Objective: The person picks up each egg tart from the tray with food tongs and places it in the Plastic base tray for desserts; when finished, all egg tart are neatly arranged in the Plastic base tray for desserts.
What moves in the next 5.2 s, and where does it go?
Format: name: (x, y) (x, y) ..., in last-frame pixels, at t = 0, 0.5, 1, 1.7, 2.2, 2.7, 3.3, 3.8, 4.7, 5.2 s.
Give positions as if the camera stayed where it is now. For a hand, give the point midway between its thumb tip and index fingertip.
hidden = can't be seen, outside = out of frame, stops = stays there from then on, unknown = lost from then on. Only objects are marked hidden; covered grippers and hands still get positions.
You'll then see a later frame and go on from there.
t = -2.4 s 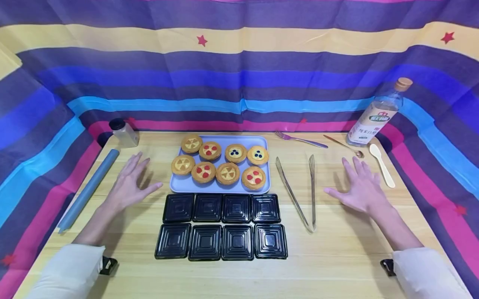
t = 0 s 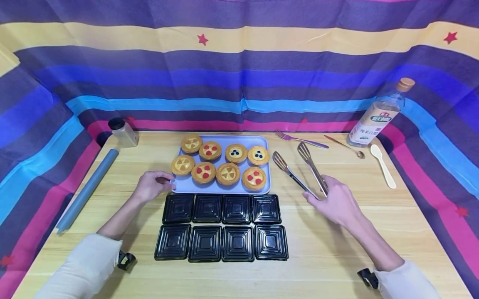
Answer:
metal food tongs: (308, 175) (301, 177) (293, 185) (286, 185) (287, 186) (297, 194) (307, 212) (307, 212) (305, 195) (296, 168)
egg tart with red berries: (254, 179) (254, 179) (254, 179) (254, 179) (255, 178) (260, 186) (266, 206) stops
right hand: (314, 185) (311, 185) (302, 191) (295, 189) (297, 190) (309, 199) (318, 218) (318, 220) (315, 199) (307, 172)

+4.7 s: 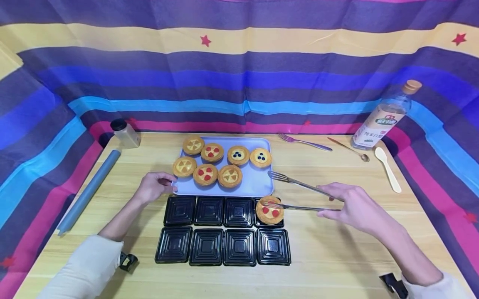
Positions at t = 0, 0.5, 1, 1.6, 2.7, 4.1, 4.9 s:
metal food tongs: (308, 199) (299, 170) (287, 160) (285, 160) (287, 171) (272, 211) (272, 210)
egg tart with blueberries: (260, 158) (260, 158) (260, 158) (261, 158) (257, 168) (238, 210) (238, 211)
right hand: (318, 202) (310, 175) (301, 165) (298, 164) (301, 175) (283, 214) (283, 213)

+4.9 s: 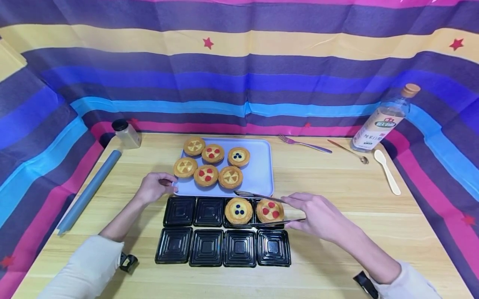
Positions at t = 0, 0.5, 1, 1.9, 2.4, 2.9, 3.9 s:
metal food tongs: (272, 211) (272, 201) (262, 182) (259, 181) (259, 181) (260, 183) (242, 206)
egg tart with yellow fruit: (231, 177) (231, 177) (231, 177) (231, 178) (231, 178) (230, 179) (209, 205)
right hand: (283, 214) (281, 205) (272, 187) (269, 185) (269, 184) (270, 186) (251, 208)

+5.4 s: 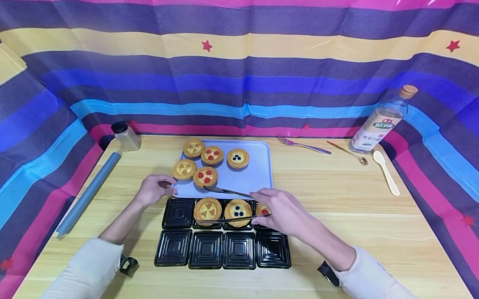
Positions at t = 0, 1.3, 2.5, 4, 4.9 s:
metal food tongs: (241, 207) (234, 181) (237, 182) (209, 213) (211, 212)
egg tart with red berries: (205, 178) (205, 178) (207, 178) (176, 212) (178, 213)
right hand: (249, 210) (242, 185) (245, 187) (216, 215) (220, 215)

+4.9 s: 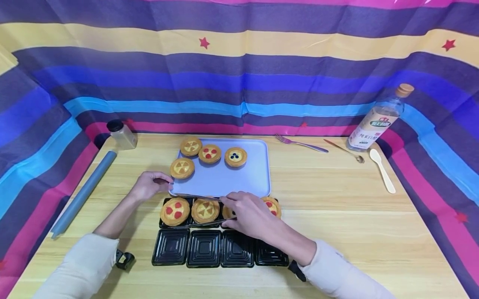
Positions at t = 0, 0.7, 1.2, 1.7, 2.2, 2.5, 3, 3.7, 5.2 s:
metal food tongs: (209, 211) (248, 182) (257, 165) (258, 162) (258, 162) (259, 163) (269, 171) (295, 206) (314, 250)
egg tart with blueberries: (236, 157) (236, 157) (236, 157) (236, 157) (236, 156) (237, 157) (242, 164) (253, 199) (272, 248)
right hand: (218, 214) (255, 186) (266, 170) (268, 167) (268, 168) (271, 169) (281, 177) (309, 212) (329, 256)

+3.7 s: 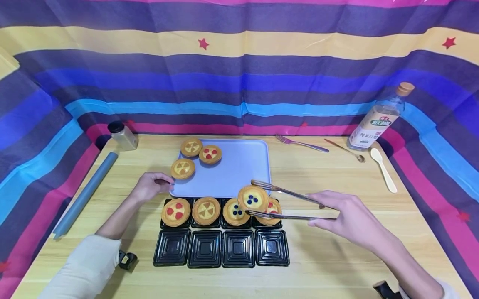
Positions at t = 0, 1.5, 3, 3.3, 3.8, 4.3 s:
metal food tongs: (296, 206) (315, 250) (251, 171) (243, 162) (233, 155) (232, 155)
egg tart with blueberries: (253, 199) (273, 248) stops
right hand: (310, 212) (329, 256) (261, 175) (251, 164) (240, 158) (238, 160)

